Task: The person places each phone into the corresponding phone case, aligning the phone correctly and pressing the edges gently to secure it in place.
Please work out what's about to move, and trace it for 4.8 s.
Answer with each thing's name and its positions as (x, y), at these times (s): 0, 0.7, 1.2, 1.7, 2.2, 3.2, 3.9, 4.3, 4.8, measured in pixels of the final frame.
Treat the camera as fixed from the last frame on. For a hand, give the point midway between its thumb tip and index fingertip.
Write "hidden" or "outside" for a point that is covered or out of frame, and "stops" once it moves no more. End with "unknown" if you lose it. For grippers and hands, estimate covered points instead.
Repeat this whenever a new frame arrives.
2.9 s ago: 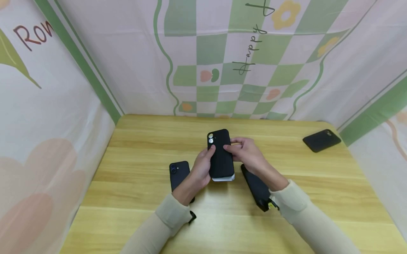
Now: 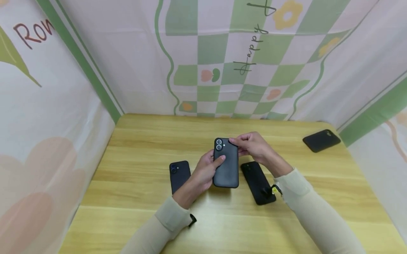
black phone case with vertical camera holes: (226, 163) (228, 161) (222, 152) (223, 155) (223, 165) (219, 153) (221, 164) (221, 169) (222, 158)
left hand: (235, 153) (234, 153) (228, 145) (228, 147) (227, 145) (219, 138) (222, 153) (229, 156) (225, 147)
right hand: (238, 143) (240, 143) (238, 149) (239, 154) (239, 161) (244, 156) (246, 160) (245, 161) (249, 157)

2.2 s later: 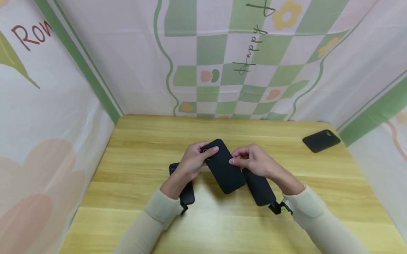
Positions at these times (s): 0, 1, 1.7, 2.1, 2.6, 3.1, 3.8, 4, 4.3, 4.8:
black phone case with vertical camera holes: (223, 166) (219, 153) (221, 165) (221, 170) (222, 159) (220, 155) stops
left hand: (227, 146) (219, 138) (222, 153) (228, 157) (225, 148) stops
right hand: (238, 162) (244, 156) (246, 160) (245, 162) (249, 158) (246, 156) (245, 158) stops

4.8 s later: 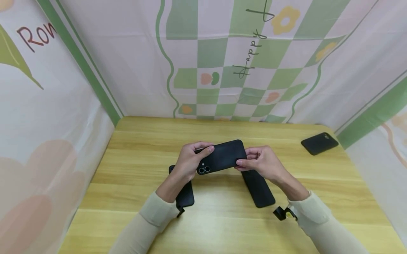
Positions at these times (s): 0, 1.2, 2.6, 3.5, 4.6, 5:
black phone case with vertical camera holes: (221, 157) (221, 153) (225, 157) (217, 170) (212, 176) (212, 176)
left hand: (223, 146) (222, 141) (229, 153) (222, 166) (215, 168) (213, 168)
right hand: (246, 160) (251, 161) (243, 157) (232, 175) (229, 180) (228, 180)

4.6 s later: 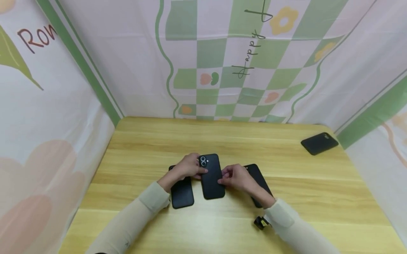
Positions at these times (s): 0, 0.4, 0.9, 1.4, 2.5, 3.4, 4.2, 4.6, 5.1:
black smartphone: (259, 181) (259, 181) (259, 181) (259, 181) (259, 181) (255, 184) (250, 185) stops
black phone case with diagonal camera holes: (319, 143) (319, 143) (319, 143) (319, 143) (317, 143) (319, 143) (314, 147) stops
left hand: (215, 168) (213, 168) (213, 169) (211, 163) (261, 167) (279, 188) (274, 188) (270, 180) (263, 183)
right hand: (228, 180) (228, 180) (229, 180) (242, 164) (329, 142) (324, 143) (321, 151) stops

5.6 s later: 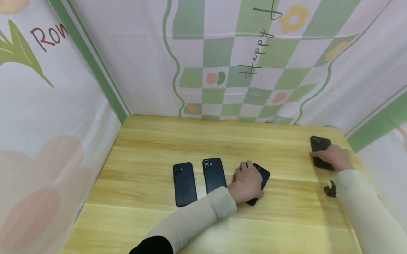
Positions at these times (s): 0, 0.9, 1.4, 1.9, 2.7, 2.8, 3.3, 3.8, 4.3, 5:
black smartphone: (255, 184) (255, 181) (256, 181) (255, 179) (242, 156) (239, 154) (234, 151) (233, 152) (236, 154) (237, 153)
black phone case with diagonal camera holes: (322, 153) (321, 152) (320, 151) (319, 150) (299, 138) (294, 136) (266, 138) (251, 142) (242, 144) (236, 147)
left hand: (266, 183) (265, 183) (266, 185) (267, 178) (252, 150) (249, 148) (240, 142) (237, 139) stops

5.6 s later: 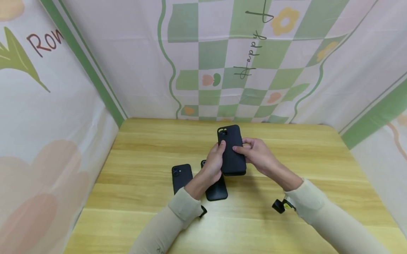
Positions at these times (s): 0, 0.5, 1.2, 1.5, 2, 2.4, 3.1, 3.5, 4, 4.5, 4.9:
black phone case with diagonal camera holes: (231, 149) (231, 150) (233, 154) (234, 156) (234, 158) (234, 158) (235, 159) (235, 159) (237, 162) (231, 155) (229, 151)
left hand: (234, 139) (233, 139) (237, 143) (238, 144) (239, 147) (240, 148) (242, 150) (243, 149) (243, 154) (238, 148) (234, 144)
right hand: (242, 147) (250, 145) (247, 133) (246, 135) (246, 137) (246, 137) (248, 138) (248, 139) (249, 141) (246, 142) (245, 147)

